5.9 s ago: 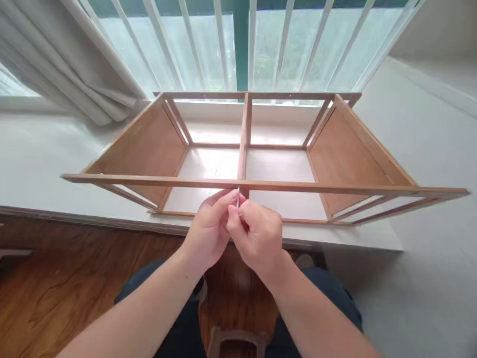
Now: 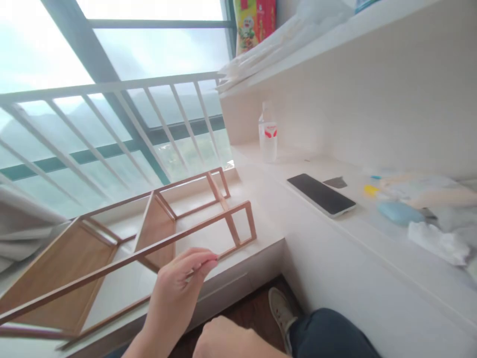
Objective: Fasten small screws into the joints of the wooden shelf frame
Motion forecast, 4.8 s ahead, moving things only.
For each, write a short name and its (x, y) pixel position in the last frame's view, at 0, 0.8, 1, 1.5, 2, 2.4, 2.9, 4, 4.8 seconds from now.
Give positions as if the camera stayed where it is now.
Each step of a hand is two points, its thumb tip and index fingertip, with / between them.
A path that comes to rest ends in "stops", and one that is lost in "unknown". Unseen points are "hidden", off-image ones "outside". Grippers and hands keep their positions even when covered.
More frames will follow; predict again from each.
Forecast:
wooden shelf frame: (155, 239) (155, 239) (155, 239) (155, 239) (155, 241) (156, 247) (155, 252) stops
small dark screw: hidden outside (177, 355) (182, 330) (193, 339) (203, 351) hidden (178, 306) (169, 325)
left hand: (214, 262)/(218, 268) outside outside (171, 320)/(169, 324) (173, 276)/(169, 284) (175, 286)/(171, 297) (154, 328)/(157, 332) (161, 311)/(175, 312) (159, 308)/(171, 313)
right hand: outside outside/(175, 357) outside (180, 329)/(185, 331) (183, 349)/(189, 349) outside (192, 346)/(196, 348) (176, 310)/(182, 310) (168, 322)/(179, 323)

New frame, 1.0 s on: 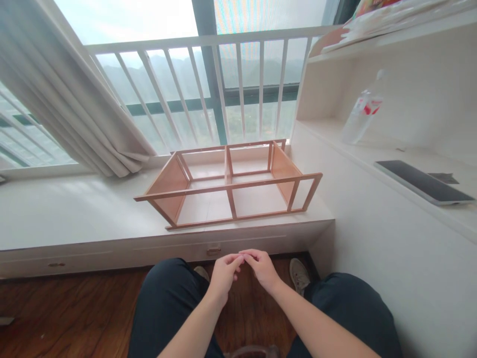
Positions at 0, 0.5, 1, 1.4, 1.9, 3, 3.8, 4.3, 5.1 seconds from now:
small dark screw: (245, 252) (250, 240) (257, 248) (261, 258) hidden (244, 227) (234, 237) (232, 233) (234, 232)
left hand: (246, 257)/(245, 259) (243, 232)/(237, 235) (237, 208)/(232, 214) (240, 214)/(234, 221) (228, 233)/(227, 237) (228, 227)/(236, 231) stops
right hand: (242, 254)/(238, 256) (252, 237)/(250, 242) (251, 249)/(254, 252) (255, 261)/(257, 263) (252, 253)/(254, 255) (243, 228)/(245, 231) (235, 234)/(240, 238) (231, 231)/(235, 236) (233, 229)/(242, 232)

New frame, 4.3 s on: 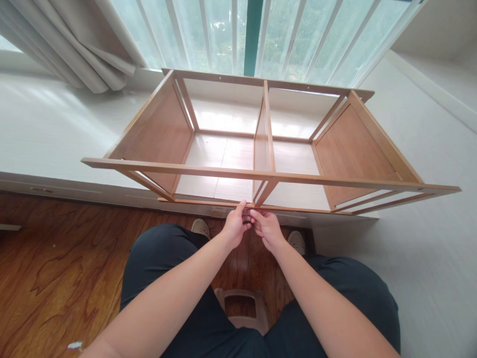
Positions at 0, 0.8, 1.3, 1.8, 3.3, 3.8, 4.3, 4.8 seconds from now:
left hand: (247, 200)/(253, 207) (247, 201)/(252, 209) (247, 201)/(253, 207) (247, 200)/(254, 209) (247, 201)/(252, 208) (243, 200)/(252, 212) (249, 215)/(252, 223) (262, 224)/(261, 227)
right hand: (252, 210)/(252, 215) (255, 209)/(261, 211) (254, 207)/(260, 211) (254, 206)/(257, 210) (254, 209)/(257, 212) (253, 211)/(255, 215) (263, 218)/(260, 218) (260, 235)/(251, 222)

